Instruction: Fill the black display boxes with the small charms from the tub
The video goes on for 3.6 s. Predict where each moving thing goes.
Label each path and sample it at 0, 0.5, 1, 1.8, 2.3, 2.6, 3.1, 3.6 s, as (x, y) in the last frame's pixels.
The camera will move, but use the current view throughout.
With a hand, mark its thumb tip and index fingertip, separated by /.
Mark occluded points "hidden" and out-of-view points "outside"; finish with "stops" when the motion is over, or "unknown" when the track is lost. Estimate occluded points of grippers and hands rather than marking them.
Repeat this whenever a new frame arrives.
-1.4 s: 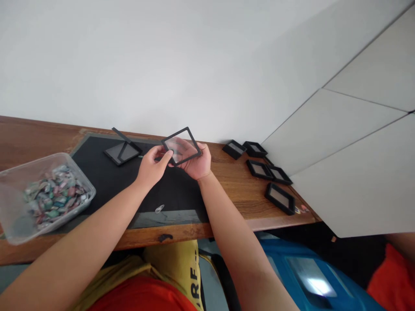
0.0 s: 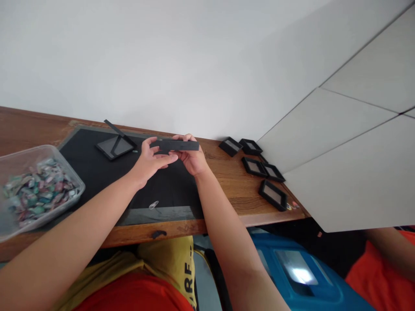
black hinged display box: (175, 145) (173, 145) (169, 146) (172, 148) (173, 150) (173, 150) (165, 146) (161, 158)
left hand: (175, 155)/(160, 139) (155, 156)/(160, 151) (153, 156)/(159, 153) (158, 160)/(163, 157) (173, 160)/(167, 156) (173, 155)/(167, 158) (148, 137)/(150, 142) (144, 132)/(145, 140)
right hand: (177, 146)/(185, 143) (181, 150)/(175, 137) (174, 144)/(172, 146) (175, 145)/(174, 148) (178, 142)/(177, 148) (174, 145)/(175, 149) (182, 140)/(180, 152) (169, 178)/(182, 177)

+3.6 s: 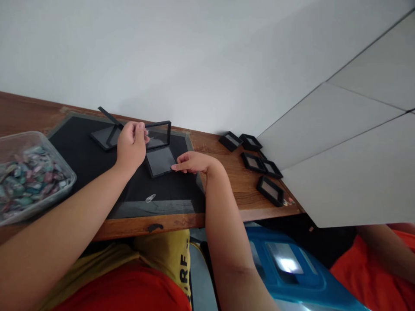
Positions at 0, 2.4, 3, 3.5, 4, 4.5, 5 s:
small silvery charm: hidden (79, 142) (162, 150) (161, 152) (158, 157) (153, 156) (154, 158)
small blue-gray charm: hidden (85, 144) (166, 152) (173, 142) (167, 156) (169, 155) (167, 158)
left hand: (141, 122)/(143, 130) (64, 140)/(77, 138) (161, 150)/(167, 147) (159, 153)/(164, 149) (154, 156)/(159, 154) (150, 160)/(155, 156) (151, 160)/(154, 160)
right hand: (167, 171)/(181, 170) (178, 147)/(185, 153) (165, 156)/(163, 155) (174, 141)/(174, 145) (167, 155)/(171, 157) (170, 152)/(169, 157) (164, 164)/(166, 158)

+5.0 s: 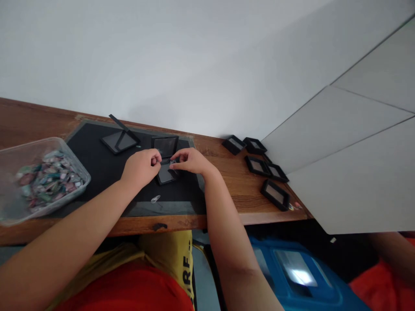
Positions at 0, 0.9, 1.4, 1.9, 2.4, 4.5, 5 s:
small blue-gray charm: (171, 162) (170, 164) (169, 166) (169, 165) (169, 165) (161, 165) (161, 165)

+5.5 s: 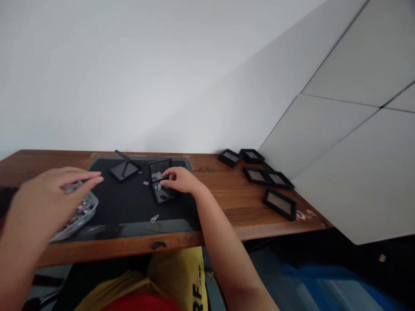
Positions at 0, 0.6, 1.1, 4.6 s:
small gray-green charm: hidden (157, 176) (158, 178) (163, 184)
right hand: (160, 184)/(161, 179) (157, 183)/(153, 173) (156, 182)/(156, 177) (158, 178)/(167, 176)

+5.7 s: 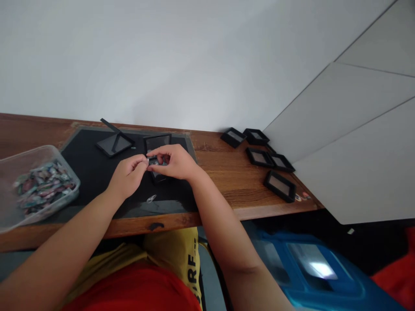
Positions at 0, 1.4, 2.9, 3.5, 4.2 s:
small pale teal charm: (148, 162) (170, 160) (174, 159) (167, 162) (166, 160)
right hand: (148, 168)/(145, 158) (175, 164)/(167, 160) (178, 159)/(176, 160) (172, 164)/(171, 164) (169, 161)/(167, 162)

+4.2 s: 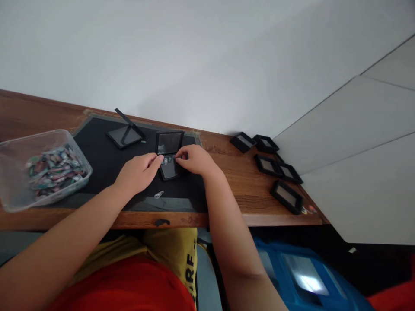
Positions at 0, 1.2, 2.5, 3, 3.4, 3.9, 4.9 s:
small pearly charm: hidden hidden hidden hidden (123, 142) (162, 146) (154, 145)
small pale green charm: hidden hidden hidden hidden (127, 143) (165, 148) (183, 150)
left hand: (162, 156)/(156, 169) (162, 158)/(156, 170) (63, 165)/(72, 165) (56, 143)/(49, 138) (132, 147)/(125, 127) (174, 151)/(165, 140) (162, 147)/(157, 140)
right hand: (178, 159)/(176, 160) (179, 158)/(175, 158) (180, 150)/(176, 141) (177, 148)/(175, 141) (172, 151)/(170, 143) (164, 158)/(163, 145) (183, 155)/(182, 148)

